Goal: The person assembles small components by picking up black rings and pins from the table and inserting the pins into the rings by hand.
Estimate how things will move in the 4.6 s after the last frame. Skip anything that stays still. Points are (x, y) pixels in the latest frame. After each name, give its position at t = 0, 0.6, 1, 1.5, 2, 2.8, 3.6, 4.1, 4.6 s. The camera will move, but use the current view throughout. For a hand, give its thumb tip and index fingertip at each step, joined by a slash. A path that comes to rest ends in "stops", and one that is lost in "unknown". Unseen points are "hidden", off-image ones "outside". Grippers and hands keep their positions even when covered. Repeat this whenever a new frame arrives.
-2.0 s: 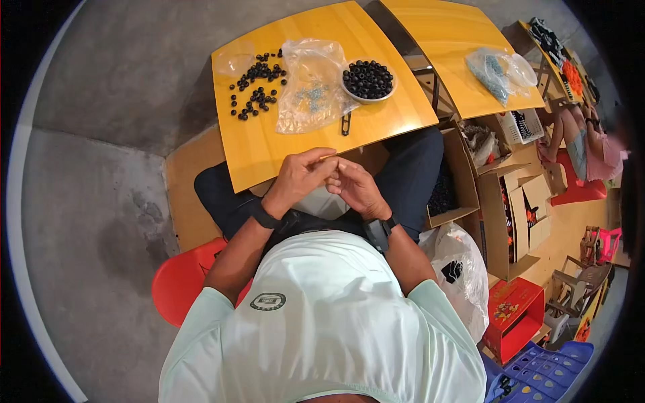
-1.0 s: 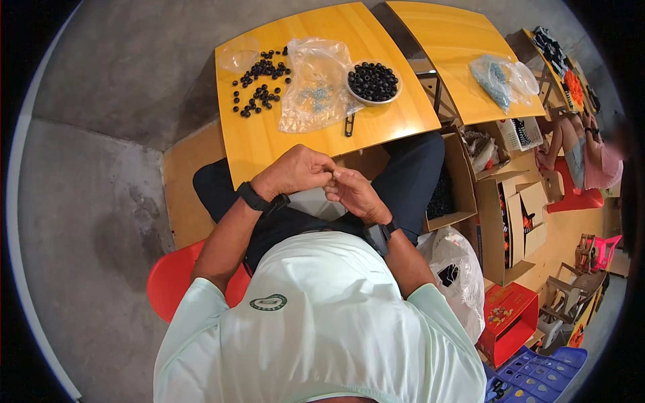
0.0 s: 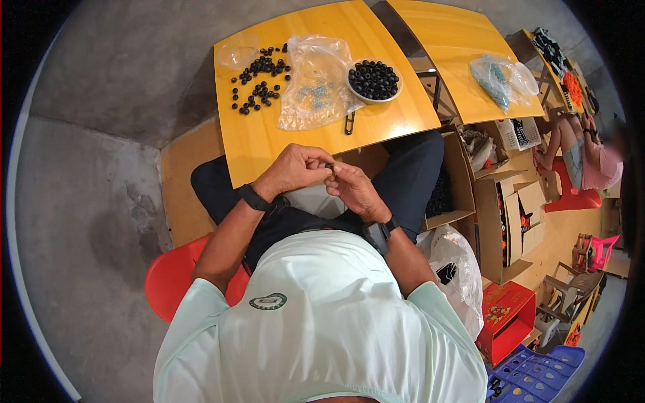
left hand: (326, 173)/(328, 168) (344, 160)/(333, 165) (339, 162)/(333, 168) (337, 156)/(333, 163) (328, 152)/(326, 160) (334, 168)/(335, 156) (331, 171)/(334, 161) (332, 155)/(325, 161) (333, 150)/(326, 158)
right hand: (337, 167)/(325, 172) (337, 166)/(324, 169) (336, 169)/(329, 174) (331, 167)/(326, 173) (322, 164)/(318, 171) (343, 155)/(327, 154) (341, 160)/(330, 167) (320, 165)/(317, 172) (322, 164)/(319, 169)

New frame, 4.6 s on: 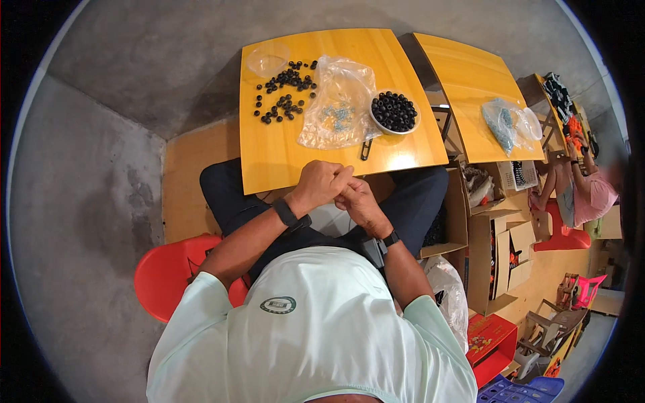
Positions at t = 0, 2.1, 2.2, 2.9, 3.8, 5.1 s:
left hand: (349, 173)/(340, 180) (308, 150)/(304, 152) (308, 150)/(304, 152) (309, 152)/(305, 154) (286, 107)/(284, 110) (297, 83)/(295, 81)
right hand: (336, 184)/(332, 188) (375, 178)/(357, 177) (375, 178)/(358, 178) (460, 203)/(454, 202) (440, 240)/(438, 237) (446, 197)/(444, 194)

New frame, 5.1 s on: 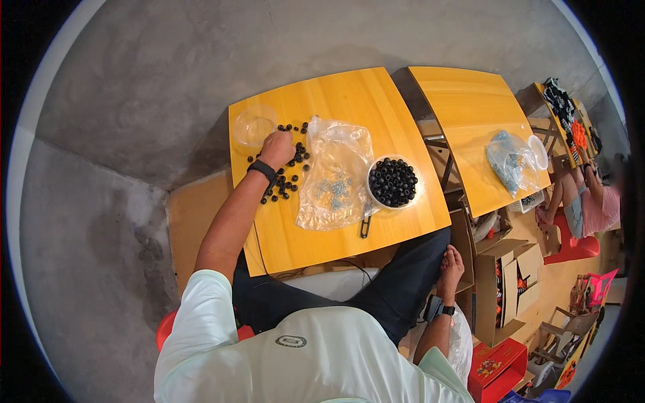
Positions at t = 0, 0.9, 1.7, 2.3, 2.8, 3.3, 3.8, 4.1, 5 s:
left hand: (291, 146)/(288, 142) (294, 217)/(290, 216) (273, 206)/(272, 207) (277, 213)/(281, 208) (278, 202)/(274, 192) (287, 213)/(286, 208) (288, 214)/(287, 206) (294, 216)/(292, 209) (279, 217)/(281, 209)
right hand: (450, 250)/(448, 246) (430, 234)/(425, 236) (421, 235)/(415, 238) (357, 241)/(353, 244) (352, 245)/(348, 248) (333, 243)/(329, 244) stops

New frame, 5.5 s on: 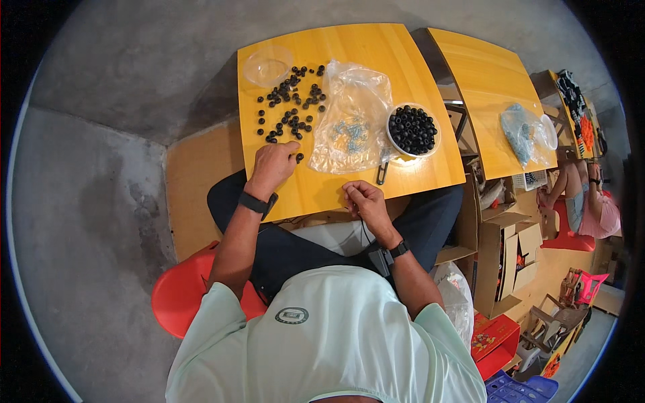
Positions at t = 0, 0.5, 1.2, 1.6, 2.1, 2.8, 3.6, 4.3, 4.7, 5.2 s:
black plastic ring: (299, 156) (302, 154) (344, 189) (353, 188) (348, 190) (363, 175) stops
left hand: (291, 156)/(297, 148) (300, 158)/(304, 151) (335, 194)/(338, 183) (326, 185)/(327, 174) (329, 191)/(327, 178) (330, 157)/(328, 151) (345, 152)/(341, 146) (347, 151)/(341, 148) (340, 151)/(337, 149) (334, 147)/(331, 144)
right hand: (349, 187)/(343, 190) (348, 187)/(343, 190) (350, 188)/(342, 192) (360, 186)/(350, 191) (355, 188)/(347, 194) (367, 173)/(360, 179) (374, 172)/(365, 179) stops

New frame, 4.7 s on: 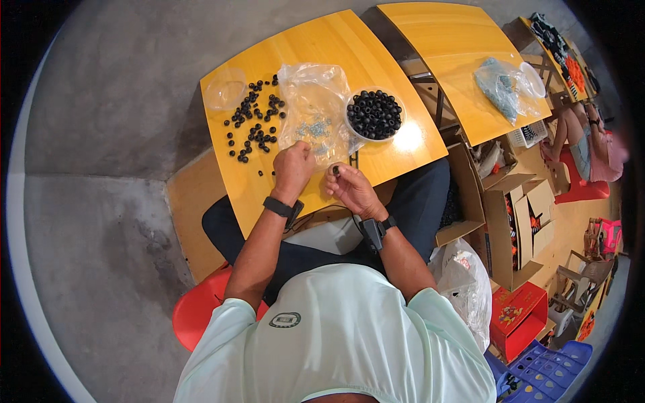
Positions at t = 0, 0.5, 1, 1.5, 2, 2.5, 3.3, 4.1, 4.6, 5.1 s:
black plastic ring: (336, 170) (335, 169) (336, 170) (336, 170) (336, 170) (336, 170) (333, 171) (332, 191) (332, 203) (336, 202)
small metal pin: hidden (300, 148) (303, 149) (297, 146) (299, 145) (306, 152) (331, 171) hidden hidden hidden
left hand: (311, 153)/(308, 151) (303, 150)/(301, 148) (304, 152)/(304, 150) (300, 147)/(300, 150) (299, 147)/(295, 146) (308, 153)/(304, 148) (327, 176)/(324, 173) (332, 190)/(332, 179) (331, 211)/(330, 201) (297, 186)/(293, 178)
right hand: (342, 167)/(336, 175) (343, 167)/(336, 175) (343, 166)/(335, 175) (342, 166)/(336, 176) (343, 166)/(336, 176) (342, 167)/(336, 175) (340, 167)/(330, 174) (336, 181)/(324, 185) (339, 200)/(328, 204) (341, 199)/(334, 205)

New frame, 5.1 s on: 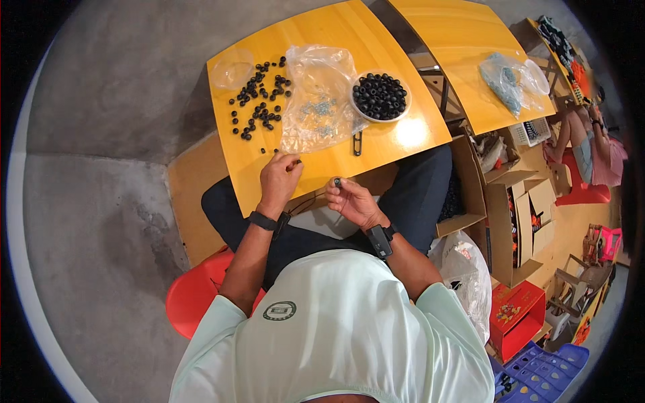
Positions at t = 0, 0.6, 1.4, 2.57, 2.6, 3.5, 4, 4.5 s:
small black plastic insert: (298, 162) (326, 184) (322, 185) (327, 185) (327, 185) hidden hidden hidden
left hand: (299, 166)/(295, 158) (323, 190)/(328, 179) (320, 188)/(321, 182) (324, 191)/(328, 183) (324, 190)/(328, 183) (322, 189)/(326, 181) (323, 191)/(331, 184) (331, 189)/(335, 181)

